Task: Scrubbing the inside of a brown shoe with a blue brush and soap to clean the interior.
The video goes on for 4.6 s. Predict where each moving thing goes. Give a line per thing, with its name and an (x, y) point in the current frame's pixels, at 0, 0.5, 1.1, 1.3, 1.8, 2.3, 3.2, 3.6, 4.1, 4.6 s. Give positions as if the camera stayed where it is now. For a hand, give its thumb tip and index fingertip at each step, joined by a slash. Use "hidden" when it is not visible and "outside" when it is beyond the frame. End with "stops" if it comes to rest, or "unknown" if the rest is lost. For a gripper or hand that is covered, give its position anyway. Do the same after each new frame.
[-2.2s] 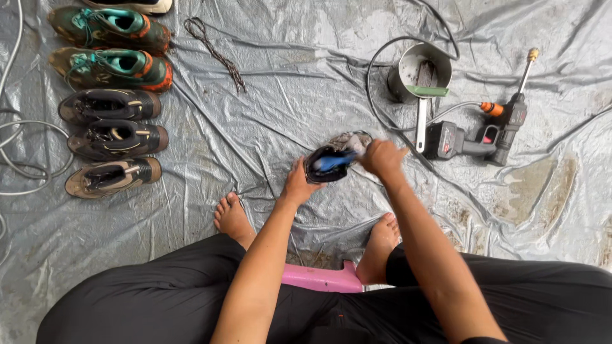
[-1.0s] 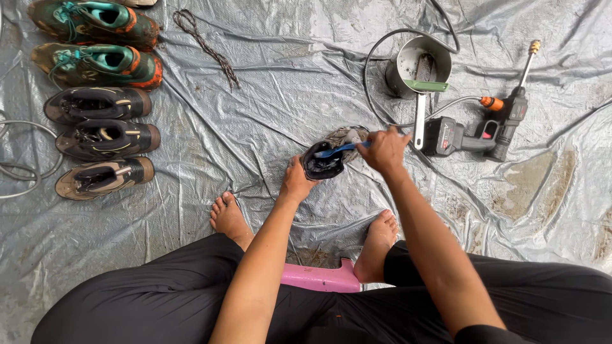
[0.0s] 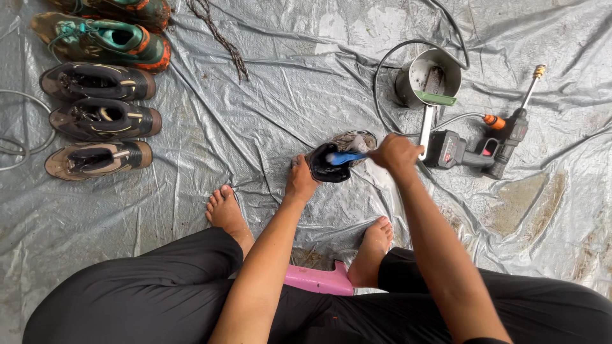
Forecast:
soapy brown shoe: (340, 156) (339, 155) (340, 155) (340, 155) (339, 154) (340, 153) (340, 155) (345, 158) (353, 172) (334, 161)
long blue brush: (358, 156) (340, 166) (337, 166) (357, 151) (345, 157) (346, 156) (361, 152) (358, 162) (360, 188) (356, 181)
left hand: (323, 187)/(305, 162) (323, 187)/(305, 162) (323, 187)/(307, 165) (323, 185)/(306, 164) (323, 185)/(307, 163) (324, 184)/(309, 164) (325, 184)/(309, 165) (327, 191)/(314, 158) (331, 203)/(329, 172) (314, 195)/(303, 164)
right hand: (368, 160)/(392, 157) (347, 165)/(369, 158) (344, 170)/(354, 170) (370, 156)/(379, 159) (354, 166)/(365, 165) (353, 166)/(366, 167) (372, 154)/(391, 153) (372, 162)/(383, 164) (363, 199)/(383, 202) (357, 187)/(375, 194)

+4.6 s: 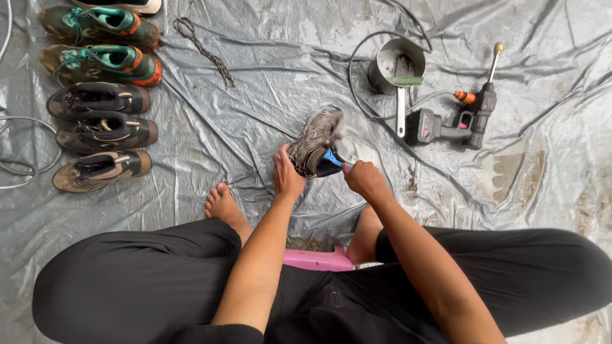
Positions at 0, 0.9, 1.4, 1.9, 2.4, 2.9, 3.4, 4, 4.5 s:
soapy brown shoe: (317, 146) (318, 147) (312, 137) (310, 132) (308, 129) (309, 122) (304, 122) (311, 129) (313, 133)
long blue brush: (339, 162) (344, 170) (328, 178) (376, 109) (402, 66) (412, 58) stops
green scrub brush: (405, 80) (405, 80) (405, 80) (405, 80) (405, 80) (396, 81) (320, 118) (311, 135) (325, 124)
left hand: (302, 181)/(288, 152) (294, 151)/(307, 172) (283, 149)/(307, 157) (284, 151)/(306, 153) (225, 181)/(220, 186) (312, 149)/(292, 137) (315, 137)/(303, 126) (321, 147)/(309, 138) (320, 148)/(312, 139)
right hand: (340, 167)/(359, 172) (349, 176)/(367, 182) (334, 190)/(350, 205) (379, 127)/(388, 144) (428, 64)/(422, 67) (401, 77)/(404, 77) (329, 110)/(337, 130) (323, 130)/(332, 148) (339, 134)/(340, 128)

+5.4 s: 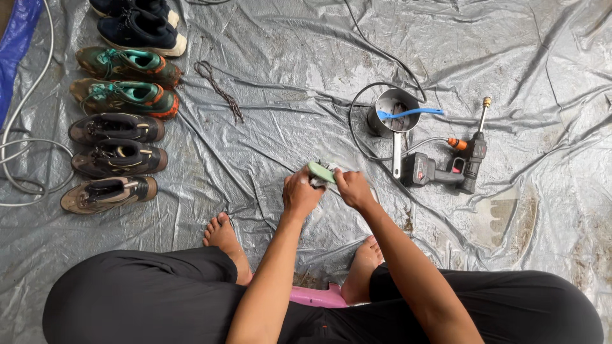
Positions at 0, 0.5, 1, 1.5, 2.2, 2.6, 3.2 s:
soapy brown shoe: (318, 177) (319, 176) (315, 179) (314, 172) (321, 167) stops
green scrub brush: (323, 173) (337, 168) (328, 166) (309, 179) (332, 163) (327, 161) (323, 164)
left hand: (324, 190)/(317, 178) (327, 191)/(318, 174) (319, 191)/(312, 183) (315, 188)/(314, 182) (325, 182)/(318, 174) (327, 178)/(319, 170) (324, 182)/(311, 170)
right hand: (334, 174)/(342, 195) (343, 174)/(346, 195) (342, 183)/(340, 171) (319, 178)/(331, 195) (344, 169)/(349, 188) (338, 162)/(345, 181) (338, 172)/(341, 172)

